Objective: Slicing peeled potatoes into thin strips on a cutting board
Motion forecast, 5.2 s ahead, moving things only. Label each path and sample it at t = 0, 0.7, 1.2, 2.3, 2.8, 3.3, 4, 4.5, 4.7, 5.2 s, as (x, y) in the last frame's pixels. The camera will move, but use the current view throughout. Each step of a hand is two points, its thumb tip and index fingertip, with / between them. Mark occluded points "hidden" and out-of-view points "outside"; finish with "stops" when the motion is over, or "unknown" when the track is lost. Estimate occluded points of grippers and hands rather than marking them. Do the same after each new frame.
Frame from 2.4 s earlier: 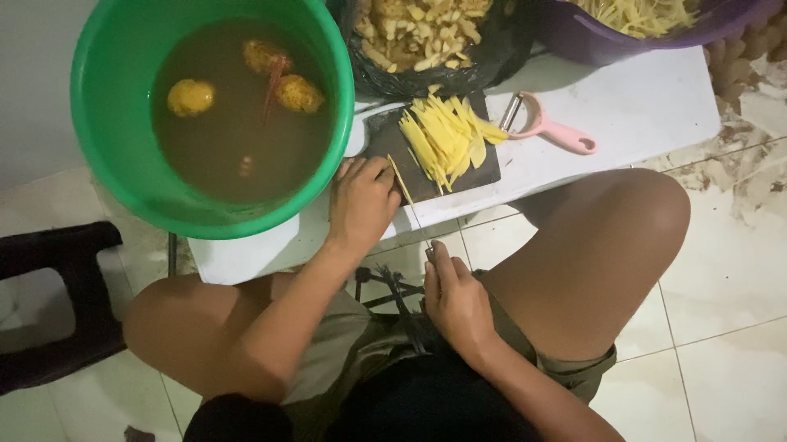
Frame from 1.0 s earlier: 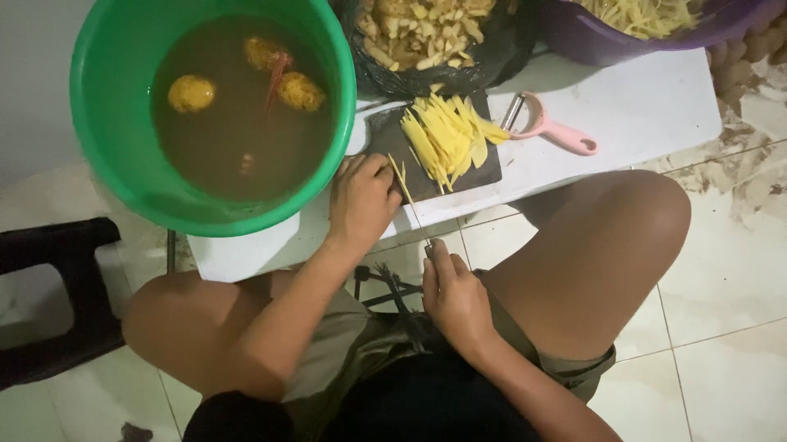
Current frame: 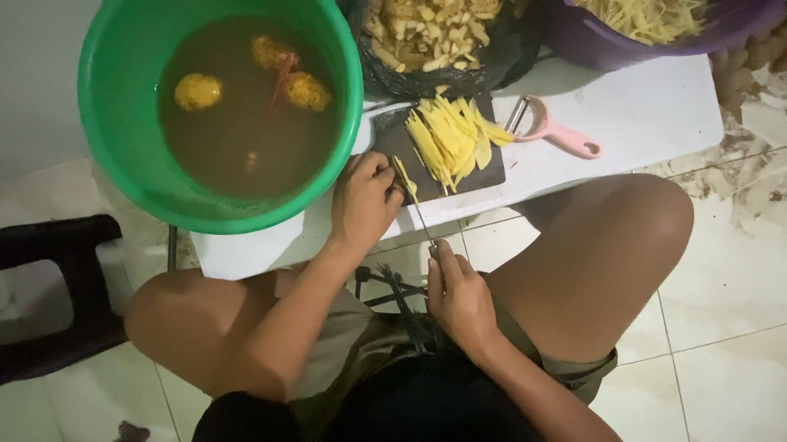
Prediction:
kitchen knife: (423, 221) (419, 220) (431, 224) (433, 233) (445, 209) (443, 207) (466, 212) (468, 198) (465, 197) (484, 190)
stack of potato slices: (402, 174) (401, 173) (407, 176) (408, 182) (413, 168) (406, 156) (399, 146) (398, 145) (405, 145) (407, 145)
left hand: (397, 186)/(394, 175) (399, 186)/(394, 173) (392, 182)/(392, 177) (397, 185)/(395, 172) (405, 199)/(405, 185) (441, 213)/(420, 169) (417, 182)/(405, 160) (426, 163)/(406, 148) (424, 151)/(404, 130) (399, 146)/(399, 135)
right hand: (432, 263)/(438, 239) (429, 259)/(435, 235) (440, 263)/(443, 241) (444, 271)/(447, 250) (455, 245)/(460, 222) (458, 245)/(457, 222) (486, 255)/(491, 233) (485, 235)/(490, 219) (485, 235)/(487, 220) (492, 233)/(502, 210)

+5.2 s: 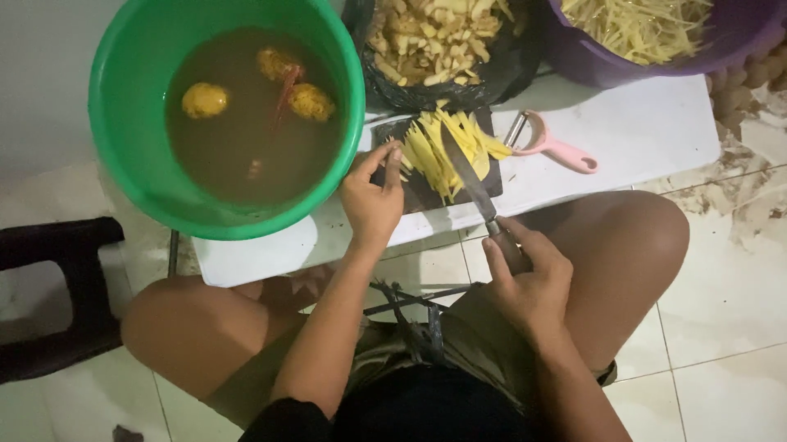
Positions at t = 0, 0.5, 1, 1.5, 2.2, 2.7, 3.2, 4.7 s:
kitchen knife: (481, 199) (441, 211) (436, 210) (460, 194) (501, 218) (599, 181) (590, 180) (504, 88)
small bunch of potato slices: (496, 146) (496, 146) (496, 146) (496, 146) (496, 146) (515, 140) (524, 141) (451, 140)
left hand: (399, 154)/(398, 144) (359, 192)/(366, 165) (351, 193)/(359, 161) (365, 193)/(363, 167) (472, 216)/(465, 204) (494, 155)/(509, 147) (516, 139)/(536, 133) (428, 147)/(438, 134)
right hand: (488, 241)/(498, 219) (463, 252)/(461, 228) (449, 244)/(453, 224) (482, 240)/(474, 222) (498, 245)/(506, 218) (586, 240)/(594, 210) (585, 239)/(590, 209) (470, 162)/(476, 150)

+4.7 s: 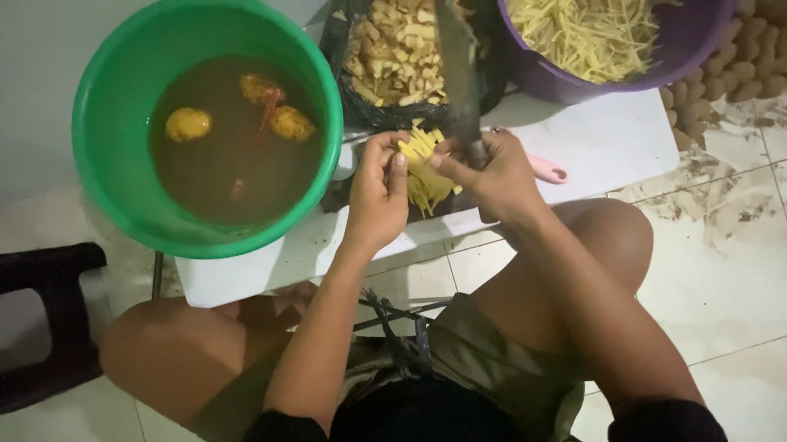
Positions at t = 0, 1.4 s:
kitchen knife: (464, 98) (498, 128)
small bunch of potato slices: (418, 149) (373, 186)
left hand: (396, 156)/(405, 144) (382, 201)/(377, 179)
right hand: (437, 169)/(443, 158) (523, 159)/(515, 133)

